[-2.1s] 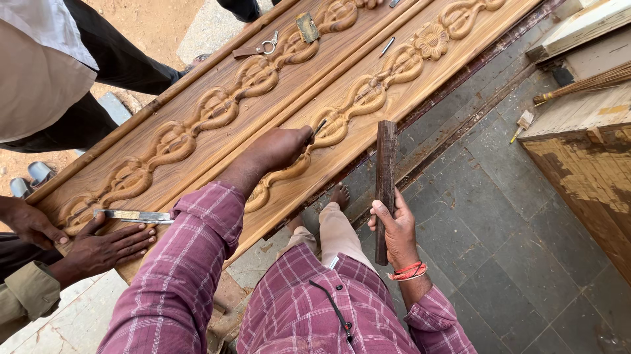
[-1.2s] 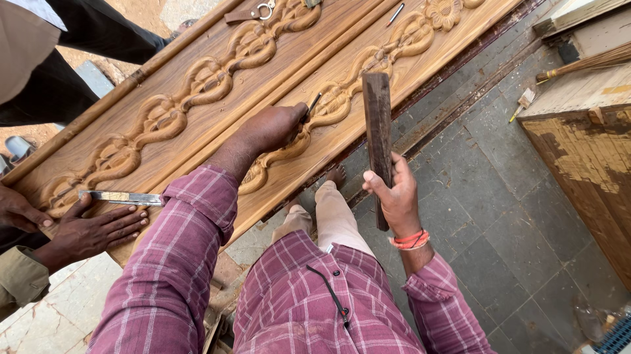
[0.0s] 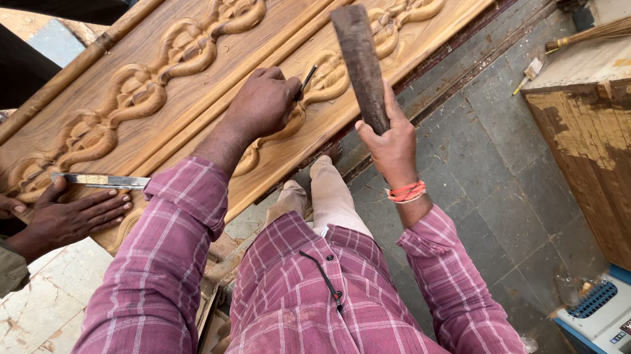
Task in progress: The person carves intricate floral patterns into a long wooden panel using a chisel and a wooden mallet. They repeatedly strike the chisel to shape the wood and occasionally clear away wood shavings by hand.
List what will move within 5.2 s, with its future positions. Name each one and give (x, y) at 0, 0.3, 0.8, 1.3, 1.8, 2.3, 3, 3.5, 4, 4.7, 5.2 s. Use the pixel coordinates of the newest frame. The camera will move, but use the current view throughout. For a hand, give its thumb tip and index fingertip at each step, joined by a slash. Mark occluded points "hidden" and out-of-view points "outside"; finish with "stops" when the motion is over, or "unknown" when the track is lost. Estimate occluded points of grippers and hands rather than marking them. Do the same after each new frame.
dark wooden mallet stick: (368, 84) (367, 75) (350, 78) (328, 95) (329, 111) (385, 111) (377, 104) (375, 80) (360, 87) (360, 70) (343, 68)
thin metal carving chisel: (303, 86) (303, 84) (294, 83) (286, 105) (278, 118) (303, 83) (304, 81) (308, 87) (306, 85) (297, 79) (290, 85)
left hand: (293, 101)/(294, 99) (292, 101)/(292, 97) (286, 100)/(284, 96) (284, 113)/(282, 107) (279, 125)/(274, 121) (293, 100)/(294, 93) (290, 97)/(291, 89) (294, 96)/(295, 92) (293, 98)/(293, 92) (293, 97)/(288, 91) (288, 98)/(283, 94)
right hand: (362, 121)/(389, 72) (365, 116)/(392, 63) (359, 113)/(372, 56) (352, 128)/(347, 75) (345, 138)/(344, 88) (373, 148)/(403, 108) (367, 141)/(395, 102) (361, 118)/(392, 74) (357, 128)/(380, 78) (357, 108)/(384, 49) (348, 109)/(368, 48)

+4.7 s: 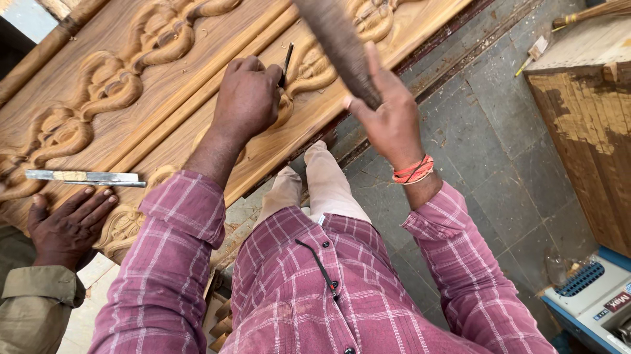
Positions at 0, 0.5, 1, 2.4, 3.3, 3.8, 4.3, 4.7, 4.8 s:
dark wooden mallet stick: (348, 61) (329, 59) (311, 76) (350, 136) (324, 91) (343, 87) (326, 101) (342, 106) (317, 112)
thin metal carving chisel: (284, 71) (276, 77) (272, 90) (269, 54) (271, 66) (272, 76) (274, 85) (276, 88) (274, 91)
left hand: (280, 90)/(274, 83) (275, 91)/(269, 87) (267, 105)/(269, 94) (255, 71)/(257, 69) (254, 75)/(269, 66) (260, 78)/(264, 77) (260, 78)/(274, 82) (265, 86)/(279, 85) (263, 88)/(281, 86)
right hand: (346, 101)/(373, 37) (336, 102)/(355, 37) (332, 117)/(336, 56) (333, 158)/(357, 129) (310, 132)/(349, 90) (317, 123)/(359, 89) (303, 136)/(344, 99) (309, 138)/(356, 111) (297, 146)/(337, 111)

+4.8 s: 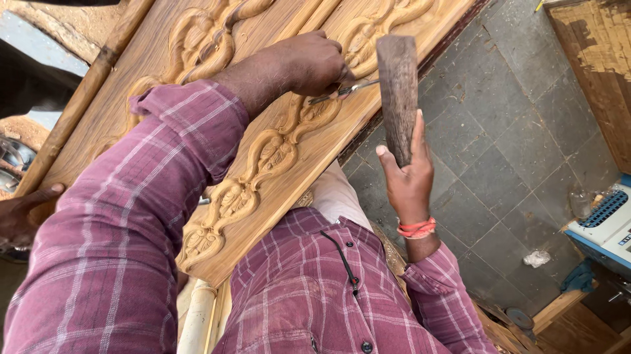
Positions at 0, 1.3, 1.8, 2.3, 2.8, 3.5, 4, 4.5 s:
dark wooden mallet stick: (399, 113) (376, 135) (423, 126) (425, 111) (402, 78) (421, 92) (399, 102) (380, 115)
thin metal carving chisel: (344, 91) (333, 105) (341, 63) (339, 67) (335, 71) (337, 78) (337, 87) (327, 97)
left hand: (334, 89)/(350, 84) (319, 97)/(308, 93) (329, 73)/(334, 64) (326, 76)/(329, 68) (321, 79)/(325, 75) (322, 82)/(334, 84) (321, 87)/(337, 89) (320, 99)/(328, 98)
right hand: (379, 148)/(422, 110) (358, 166)/(402, 139) (389, 156)/(437, 132) (392, 147)/(440, 116) (393, 122)/(427, 71) (398, 124)/(438, 90) (376, 139)/(416, 103) (359, 153)/(403, 120)

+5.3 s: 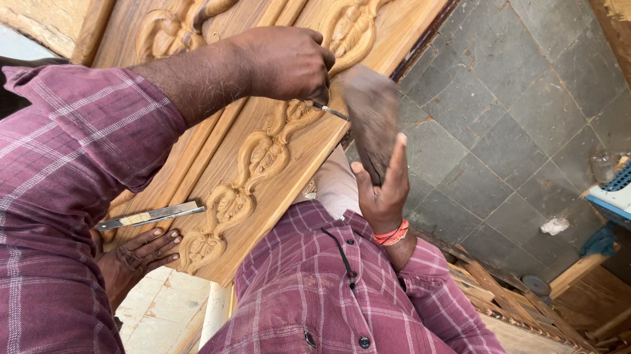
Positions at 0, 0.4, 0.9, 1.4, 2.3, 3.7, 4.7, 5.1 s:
dark wooden mallet stick: (375, 133) (387, 141) (447, 135) (517, 98) (449, 78) (439, 64) (371, 87) (352, 107)
thin metal carving chisel: (324, 108) (321, 109) (313, 19) (320, 66) (340, 57) (332, 49) (299, 82) (308, 111)
left hand: (303, 101)/(295, 87) (308, 103)/(315, 98) (310, 43)/(311, 37) (312, 87)/(313, 77) (319, 82)/(328, 69) (310, 77)/(320, 63) (298, 104)/(297, 99) (298, 115)/(297, 108)
right hand: (354, 167)/(401, 140) (364, 169)/(413, 144) (418, 167)/(463, 134) (476, 140)/(534, 92) (427, 129)/(469, 65) (413, 92)/(450, 24) (386, 116)/(389, 65) (385, 128)/(378, 91)

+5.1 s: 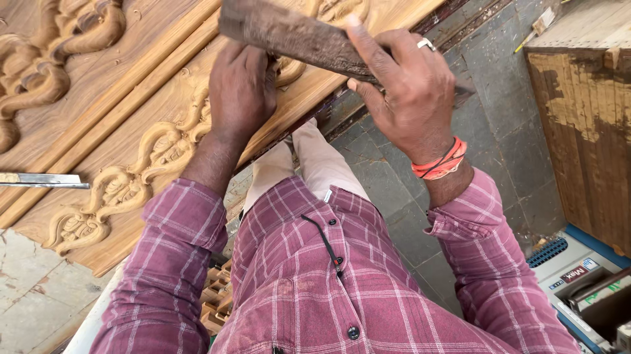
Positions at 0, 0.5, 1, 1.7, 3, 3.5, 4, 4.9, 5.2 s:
dark wooden mallet stick: (325, 46) (409, 55) (407, 58) (376, 49) (381, 29) (344, 27) (306, 57) (425, 114) (417, 101)
thin metal carving chisel: (275, 65) (289, 15) (299, 18) (297, 27) (282, 24) (267, 27) (279, 24) (300, 20) (317, 20)
left hand: (264, 67)/(265, 57) (279, 33)/(283, 27) (280, 32)/(286, 24) (278, 35)/(285, 27) (263, 42)/(269, 35) (265, 52)/(264, 47) (257, 78)/(254, 64) (285, 35)/(296, 29) (301, 32)/(304, 25)
right hand: (349, 85)/(355, 27) (384, 88)/(430, 36) (384, 91)/(426, 40) (364, 82)/(396, 17) (361, 56)/outside (346, 70)/outside (337, 91)/(322, 34) (403, 139)/(434, 111) (392, 134)/(428, 103)

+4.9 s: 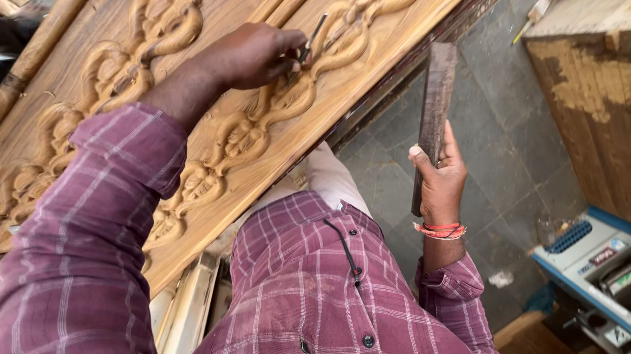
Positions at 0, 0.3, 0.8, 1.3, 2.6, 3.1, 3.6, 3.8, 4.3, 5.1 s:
dark wooden mallet stick: (433, 123) (424, 113) (421, 88) (419, 89) (413, 118) (398, 131) (379, 135) (417, 126) (427, 114) (429, 99)
thin metal carving chisel: (307, 49) (322, 47) (333, 54) (338, 69) (341, 92) (339, 100) (334, 99) (345, 71) (345, 61) (344, 62)
left hand: (294, 64)/(303, 58) (308, 59)/(310, 52) (313, 59)/(327, 56) (323, 76)/(335, 72) (327, 89)/(339, 90) (328, 93)/(334, 94) (318, 83)/(317, 88) (332, 73)/(344, 76) (332, 68)/(339, 61) (332, 69)/(337, 62)
right hand: (413, 149)/(442, 119) (402, 146)/(435, 113) (398, 134)/(435, 99) (393, 123)/(443, 87) (380, 153)/(421, 129) (371, 158)/(415, 136) (362, 160)/(405, 137) (380, 154)/(429, 137) (393, 147)/(437, 126) (398, 130)/(443, 104)

